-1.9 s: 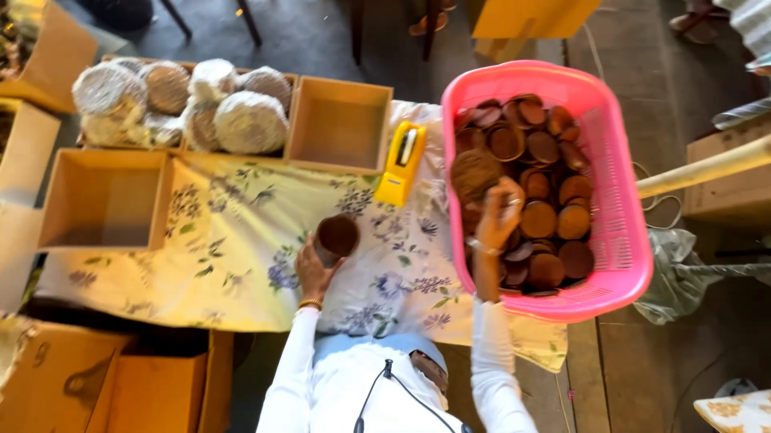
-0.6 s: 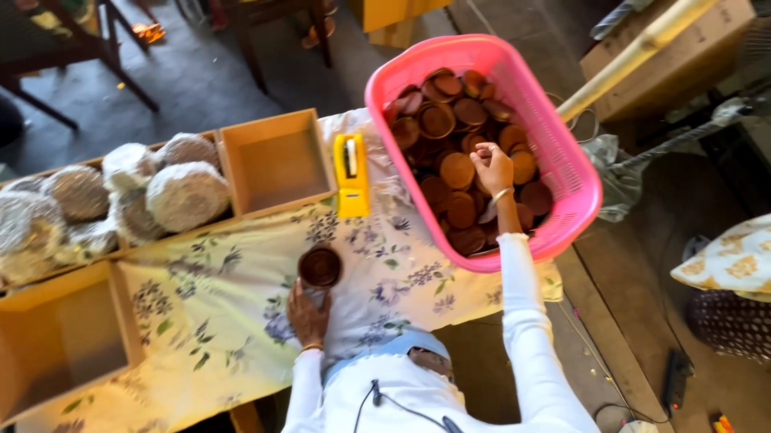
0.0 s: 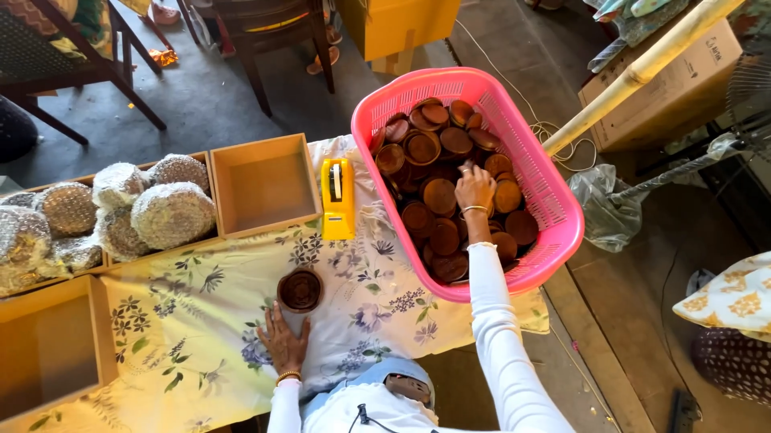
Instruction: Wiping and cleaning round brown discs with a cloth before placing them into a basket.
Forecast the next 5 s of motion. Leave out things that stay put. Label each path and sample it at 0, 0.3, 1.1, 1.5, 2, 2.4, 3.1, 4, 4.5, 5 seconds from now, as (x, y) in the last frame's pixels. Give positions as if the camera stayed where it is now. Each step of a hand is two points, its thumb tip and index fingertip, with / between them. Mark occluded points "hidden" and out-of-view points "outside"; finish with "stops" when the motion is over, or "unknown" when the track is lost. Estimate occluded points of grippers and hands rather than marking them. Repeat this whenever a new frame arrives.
reddish-brown wooden disc: hidden (477, 175) (442, 167) (309, 300) (305, 285) (304, 288) (304, 288) (304, 288) hidden hidden
dark carved wooden disc: hidden hidden hidden hidden hidden hidden hidden (383, 224) (318, 290) (310, 290)
right hand: (464, 177)/(457, 164) (472, 177)/(487, 170) (448, 181)/(450, 172) (314, 307)/(306, 304) (317, 314)/(309, 304) (400, 219)/(399, 210) (449, 180)/(459, 168) (399, 229)/(409, 221) (333, 288)/(338, 282) (324, 293)/(332, 284)

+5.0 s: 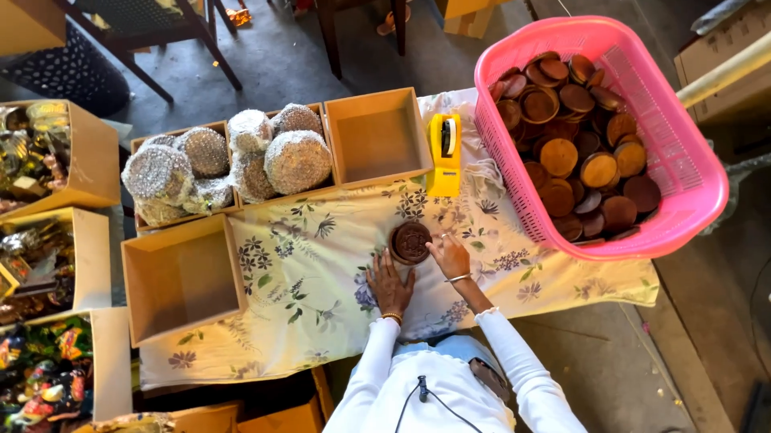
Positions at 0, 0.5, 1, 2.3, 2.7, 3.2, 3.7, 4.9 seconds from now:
glossy rimmed wooden disc: hidden hidden hidden hidden hidden (506, 117) (511, 110) (425, 199)
left hand: (414, 269)/(386, 249) (414, 268)/(386, 250) (414, 269)/(387, 249) (414, 269)/(387, 249) (414, 270)/(387, 250) (418, 269)/(391, 249) (418, 269)/(392, 249) (391, 251)/(384, 238)
right hand: (426, 244)/(433, 237) (417, 265)/(406, 224) (418, 266)/(414, 230) (426, 234)/(430, 217) (521, 120)/(527, 113) (510, 127)/(513, 118) (515, 101)/(513, 93) (453, 211)/(453, 206)

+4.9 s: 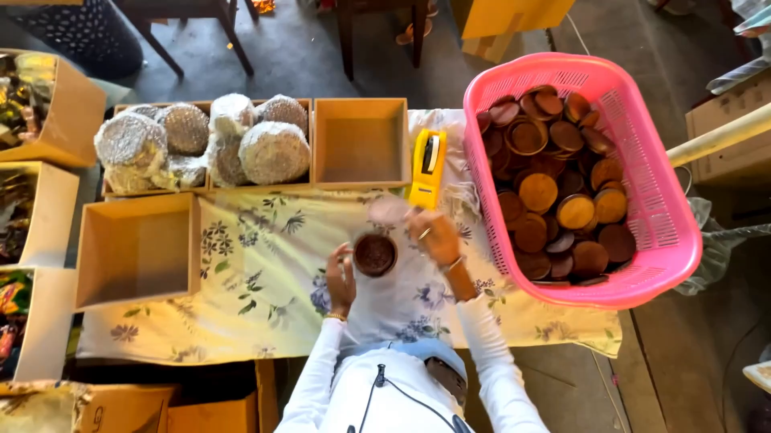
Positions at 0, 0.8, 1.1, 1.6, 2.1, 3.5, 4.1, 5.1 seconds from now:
round wooden coaster holder: (375, 254) (366, 259) (371, 261) (369, 257) (369, 257) (375, 263) (358, 262) (381, 268)
glossy rimmed wooden disc: (388, 212) (397, 257) (370, 256) (370, 255) (369, 256) (380, 258) (421, 236) (422, 247)
left hand: (348, 258)/(345, 243) (361, 266)/(345, 246) (355, 267)/(348, 245) (375, 276)/(342, 249) (377, 282)/(348, 253) (387, 283)/(363, 241) (375, 280)/(343, 240) (384, 295)/(368, 240)
right hand: (414, 228)/(414, 223) (414, 253)/(419, 247) (390, 271)/(393, 261) (375, 274)/(377, 220) (378, 282)/(369, 229) (387, 270)/(375, 240) (421, 239)/(413, 224) (392, 262)/(385, 255)

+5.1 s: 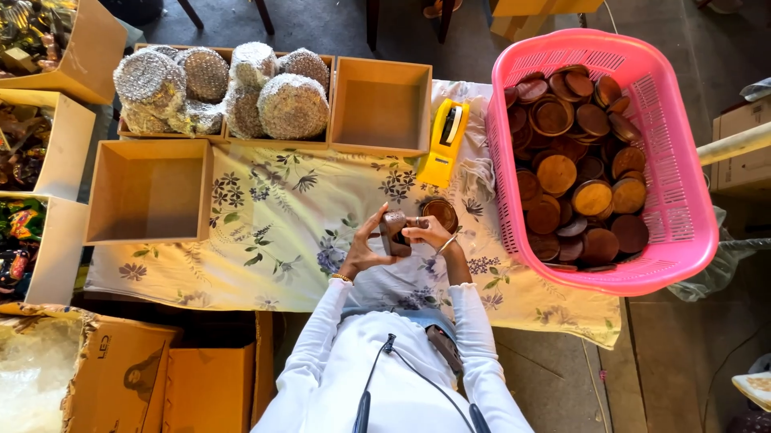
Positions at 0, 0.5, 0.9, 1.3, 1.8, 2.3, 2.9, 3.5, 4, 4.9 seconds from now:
round wooden coaster holder: (395, 233) (394, 227) (401, 230) (395, 228) (387, 222) (378, 221) (386, 214) (389, 221) (359, 213) (378, 223)
reddish-brown wooden disc: hidden hidden hidden hidden hidden hidden hidden hidden (359, 212) (383, 221)
dark carved wooden disc: hidden hidden hidden hidden hidden hidden hidden (395, 220) (441, 216) (445, 215)
left hand: (397, 259)/(386, 202) (398, 252)/(383, 196) (409, 257)/(400, 201) (403, 251)/(394, 200) (401, 242)/(380, 194) (392, 241)/(376, 205) (400, 233)/(382, 194) (369, 202)/(389, 203) (334, 197)/(351, 190) (369, 210)/(380, 205)
right hand: (405, 229)/(398, 223) (436, 243)/(407, 214) (418, 234)/(398, 219) (417, 227)/(400, 222) (415, 216)/(407, 217) (435, 204)/(433, 199) (427, 204)/(422, 203) (390, 244)/(396, 192) (427, 241)/(437, 196) (375, 246)/(388, 202)

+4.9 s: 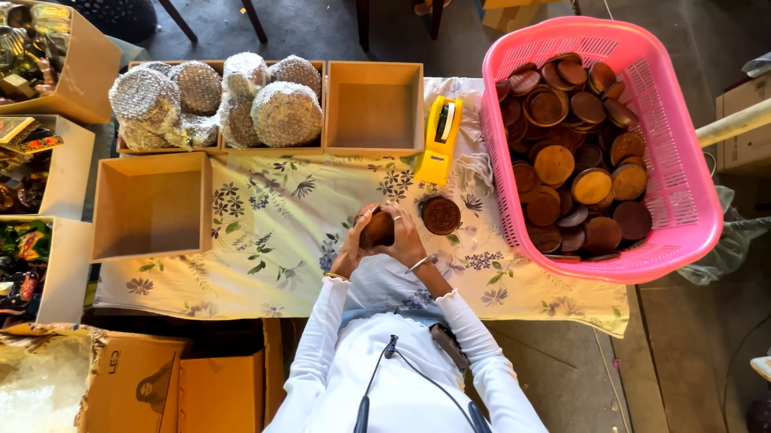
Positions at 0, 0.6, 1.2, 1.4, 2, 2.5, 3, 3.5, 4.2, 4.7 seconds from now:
round wooden coaster holder: (376, 227) (362, 222) (361, 222) (368, 221) (374, 221) (371, 221) (369, 224) (373, 227) (376, 231) (377, 220)
reddish-brown wooden disc: (379, 225) (412, 229) stops
dark carved wooden disc: (441, 215) (438, 212) (552, 190) (569, 195) (613, 207) stops
brown wooden disc: hidden hidden hidden hidden hidden hidden hidden hidden (600, 91) (560, 102)
left hand: (366, 214)/(377, 209) (340, 217)/(344, 212) (370, 235)/(336, 217) (383, 240)/(346, 215) (385, 238)/(355, 215) (384, 238)/(357, 217) (381, 240)/(359, 225) (383, 243)/(362, 229) (385, 247)/(365, 234) (389, 237)/(367, 224)
right hand: (374, 250)/(384, 206) (424, 224)/(450, 201) (528, 187)/(581, 180) (560, 183)/(611, 171) (514, 103)/(530, 88) (545, 94)/(555, 84) (520, 100)/(530, 101) (588, 98)/(609, 79) (588, 100)/(598, 95) (591, 95)/(590, 90)

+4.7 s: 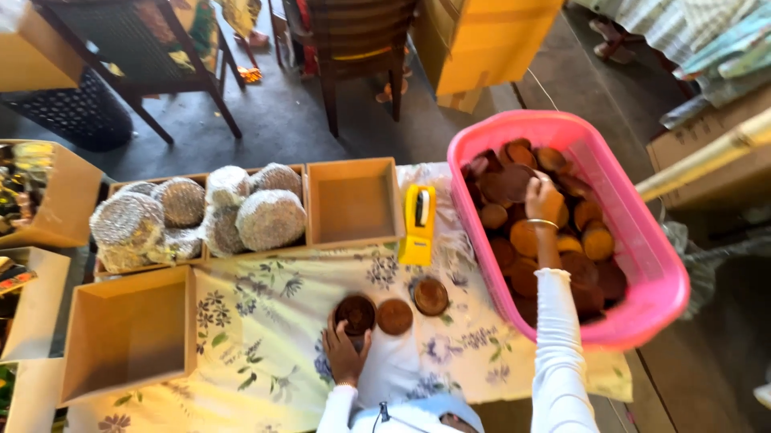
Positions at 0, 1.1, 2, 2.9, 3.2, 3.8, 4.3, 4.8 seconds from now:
brown wooden disc: (511, 185) (433, 323) stops
golden-brown wooden disc: hidden hidden (565, 151) (478, 296) (430, 336) (440, 349) stops
left hand: (368, 331)/(344, 320) (368, 335)/(345, 324) (372, 338)/(350, 326) (369, 336)/(346, 327) (369, 338)/(344, 325) (370, 340)/(327, 321) (374, 345)/(325, 323) (376, 345)/(329, 321)
right hand: (537, 176)/(536, 171) (482, 238)/(485, 230) (548, 176)/(562, 155) (481, 261)/(475, 250) (439, 302)/(440, 287) (392, 333)/(390, 310) (371, 332)/(349, 304) (375, 331)/(348, 298)

